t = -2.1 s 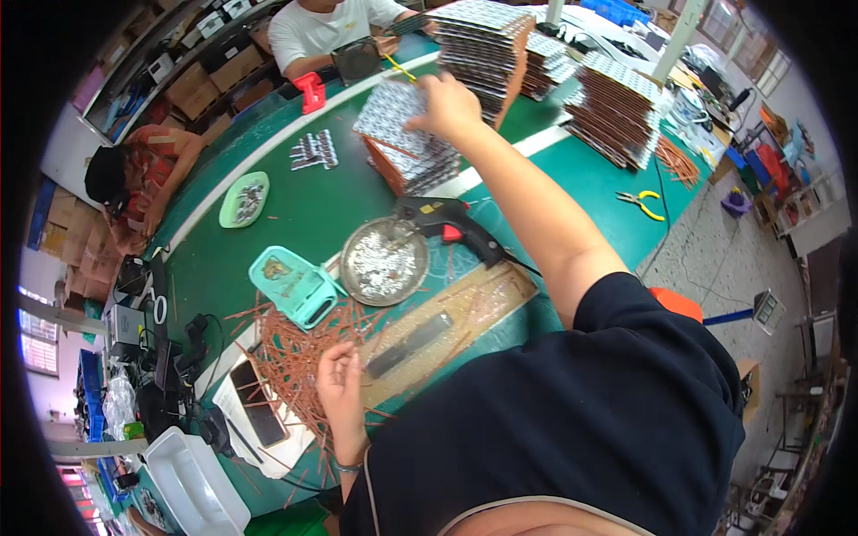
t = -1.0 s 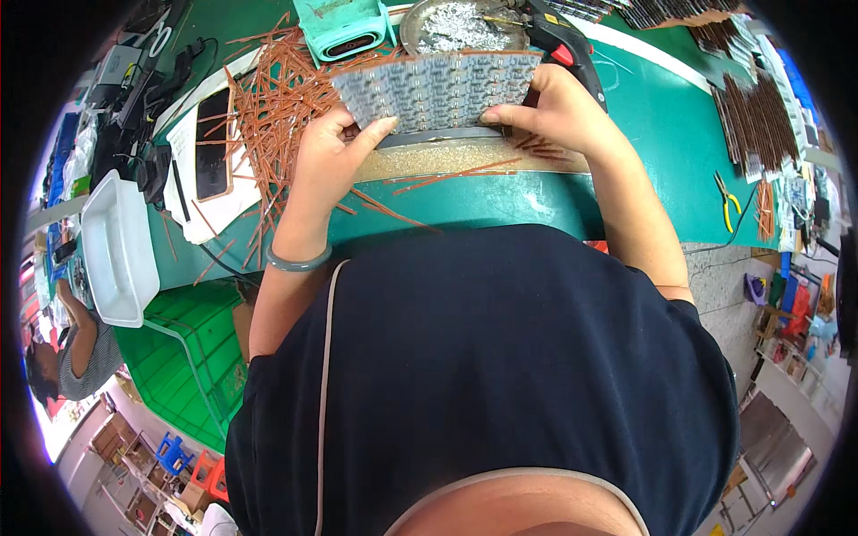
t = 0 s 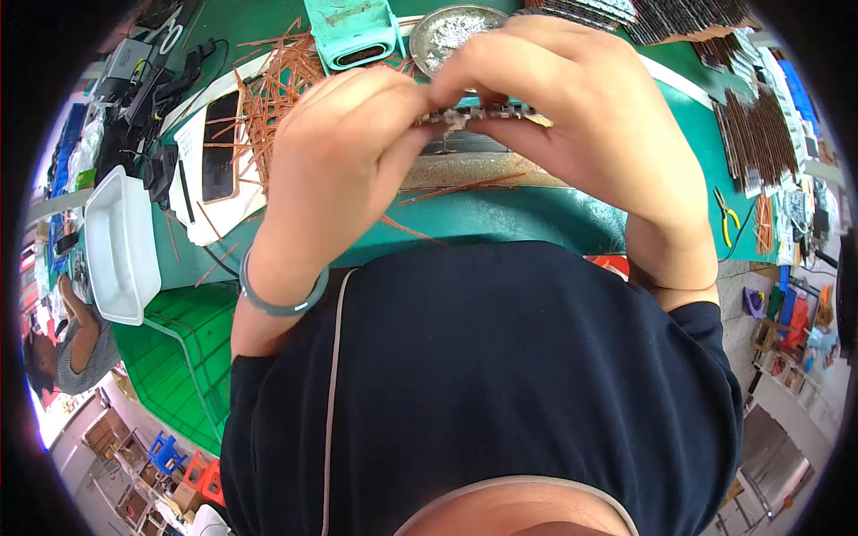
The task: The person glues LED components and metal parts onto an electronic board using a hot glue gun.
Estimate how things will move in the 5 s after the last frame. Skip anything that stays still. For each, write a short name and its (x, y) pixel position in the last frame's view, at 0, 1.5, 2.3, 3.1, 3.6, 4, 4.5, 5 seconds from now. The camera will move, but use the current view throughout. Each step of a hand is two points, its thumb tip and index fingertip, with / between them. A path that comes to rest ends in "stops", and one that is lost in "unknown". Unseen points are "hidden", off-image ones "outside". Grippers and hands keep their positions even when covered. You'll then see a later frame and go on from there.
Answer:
white circuit board panel: (476, 114) (407, 64) (433, 96) (439, 102) (444, 99) (446, 97) stops
left hand: (421, 126)/(416, 70) (439, 165)/(437, 135) (325, 117)/(345, 85) (322, 118)/(347, 86) (317, 109)/(345, 81) unknown
right hand: (497, 107)/(460, 62) (469, 106)/(455, 96) (526, 111)/(506, 88) (547, 95)/(510, 78) (548, 83)/(507, 66) (552, 75)/(512, 68) (570, 81)/(524, 67) (562, 81)/(525, 66)

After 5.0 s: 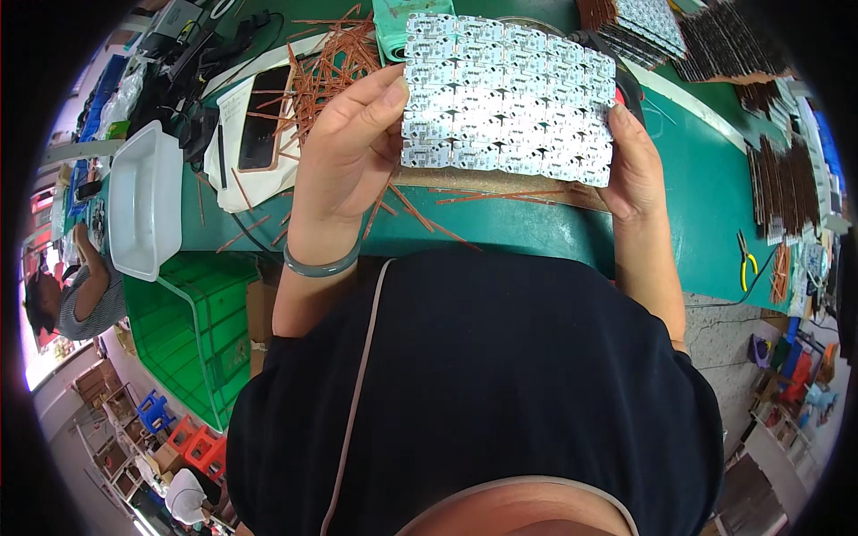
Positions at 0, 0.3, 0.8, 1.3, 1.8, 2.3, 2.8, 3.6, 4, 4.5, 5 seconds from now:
white circuit board panel: (507, 99) (503, 98) (499, 99) (503, 129) (515, 136) (502, 114) (504, 130) (490, 136) (487, 141) (472, 172) (473, 169)
left hand: (397, 85)/(433, 65) (399, 85)/(434, 66) (395, 84)/(430, 65) (416, 121)/(433, 133) (459, 83)/(477, 75) (445, 84)/(456, 55) (401, 71)/(473, 77) (449, 98)/(468, 89) (456, 99)/(476, 96) (438, 131)/(463, 129) (447, 126)/(479, 119)
right hand: (613, 108)/(580, 88) (607, 107)/(573, 88) (590, 105)/(568, 93) (578, 120)/(565, 88) (568, 134)/(564, 95) (615, 114)/(576, 70) (563, 103)/(545, 79) (523, 112)/(520, 89) (537, 93)/(507, 98) (526, 97)/(499, 122) (495, 174)/(503, 125)

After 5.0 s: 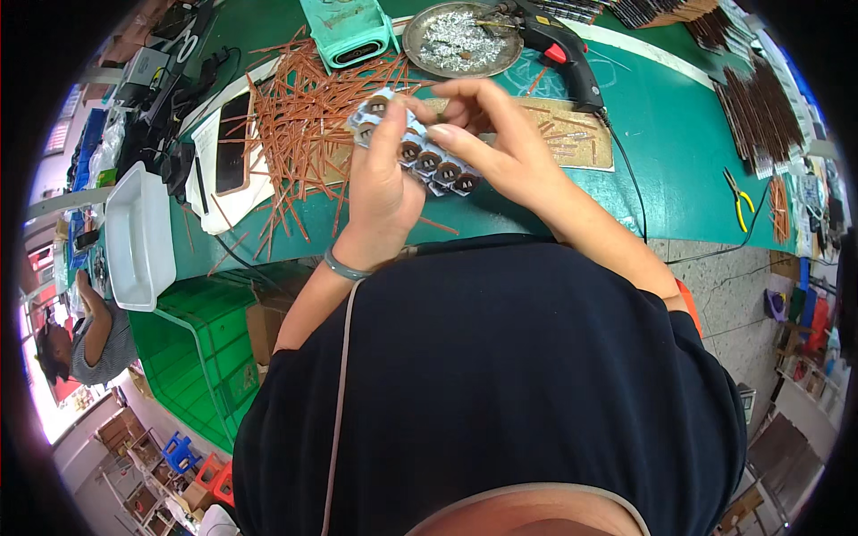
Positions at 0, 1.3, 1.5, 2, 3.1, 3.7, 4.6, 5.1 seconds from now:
white circuit board panel: (416, 145) (469, 189) (488, 188) (478, 145) (470, 191) (464, 162) hidden hidden
left hand: (381, 109)/(414, 97) (446, 217)/(445, 179) (471, 220)/(468, 173) (438, 128)/(493, 175) (456, 220)/(457, 158) (451, 195)/(447, 119) unknown
right hand: (435, 143)/(439, 97) (511, 213)/(504, 179) (511, 212)/(504, 179) (540, 98)/(497, 116) (502, 224)/(487, 175) (491, 211)/(488, 145) outside outside

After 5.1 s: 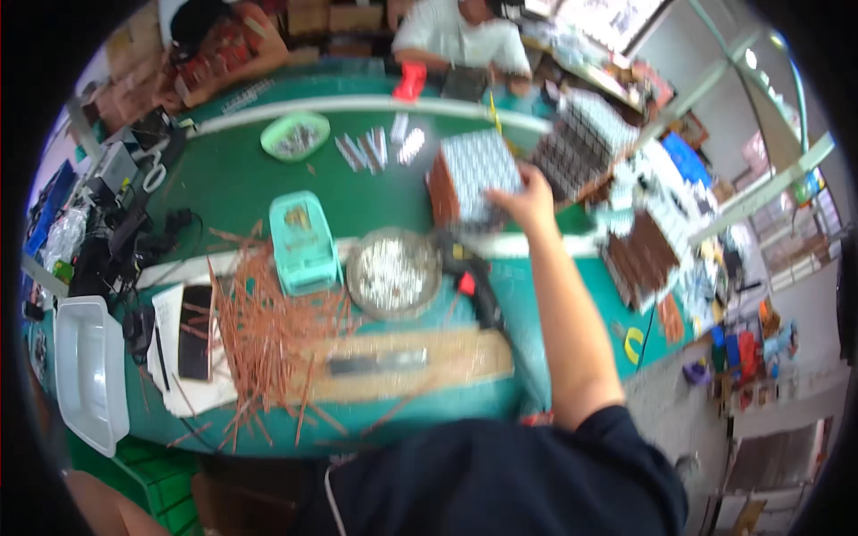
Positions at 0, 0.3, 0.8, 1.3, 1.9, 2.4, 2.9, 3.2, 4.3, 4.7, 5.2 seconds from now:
white circuit board panel: (481, 172) (450, 194) (388, 334) (391, 343) (342, 317) (401, 332) (384, 339) (378, 332) (365, 307) (388, 330) (381, 314)
right hand: (489, 194)/(511, 175) (504, 197)/(511, 173) (430, 341)/(429, 314) (429, 346)/(430, 324) (398, 347)/(381, 335) (429, 335)/(428, 318) (426, 343)/(427, 317) (421, 330)/(426, 297) (414, 343)/(409, 325) (430, 343)/(437, 326) (424, 332)/(430, 329)

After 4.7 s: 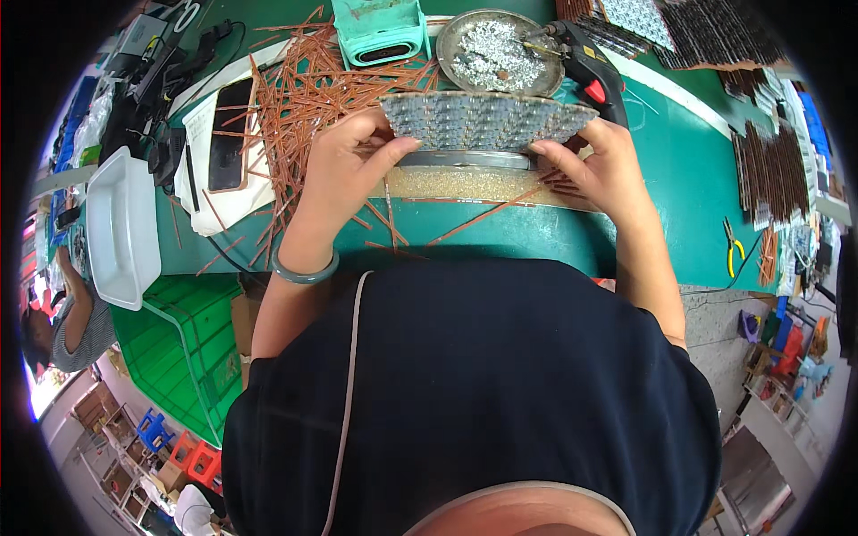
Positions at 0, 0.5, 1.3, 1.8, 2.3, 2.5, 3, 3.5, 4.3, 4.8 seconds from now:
white circuit board panel: (483, 122) (476, 101) (472, 97) (484, 117) (476, 119) (477, 118) (481, 120) (480, 115) (477, 110) (483, 105)
left hand: (407, 148)/(402, 138) (412, 123)/(409, 118) (340, 123)/(338, 86) (368, 148)/(387, 110) (353, 143)/(373, 109) (347, 140)/(376, 105) (339, 137)/(370, 103) (337, 123)/(371, 94) (341, 120)/(374, 90) (348, 115)/(380, 89)
right hand: (540, 149)/(551, 131) (531, 134)/(539, 134) (544, 157)/(535, 142) (585, 133)/(564, 125) (583, 129)/(562, 120) (585, 126)/(564, 118) (591, 131)/(568, 128) (595, 121)/(565, 106) (586, 109)/(562, 97) (592, 106)/(563, 88)

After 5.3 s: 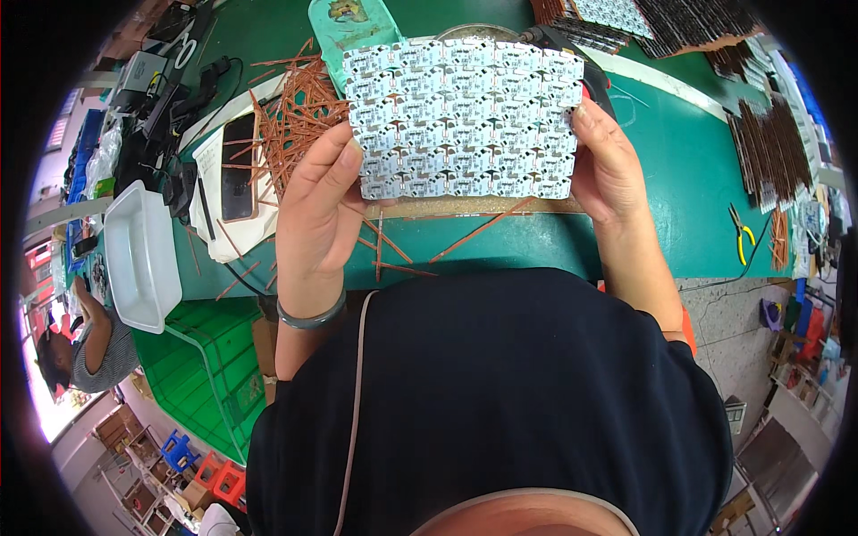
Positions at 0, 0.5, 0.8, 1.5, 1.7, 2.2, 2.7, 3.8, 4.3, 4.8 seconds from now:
white circuit board panel: (465, 121) (449, 147) (441, 150) (379, 119) (371, 124) (367, 126) (366, 127) (358, 129) stops
black soldering gun with red trigger: (593, 78) (593, 78) (593, 78) (645, 61) (594, 67) (542, 114) (535, 115) stops
left hand: (347, 152)/(370, 121) (364, 171)/(392, 127) (381, 165)/(397, 127) (338, 145)/(340, 106) (336, 151)/(338, 113) (326, 152)/(332, 116) stops
right hand: (577, 110)/(543, 93) (547, 124)/(534, 128) (589, 105)/(574, 100) (611, 122)/(620, 99) (598, 152)/(603, 101) (549, 198)/(563, 138) (551, 192)/(565, 132) (543, 197)/(558, 135) stops

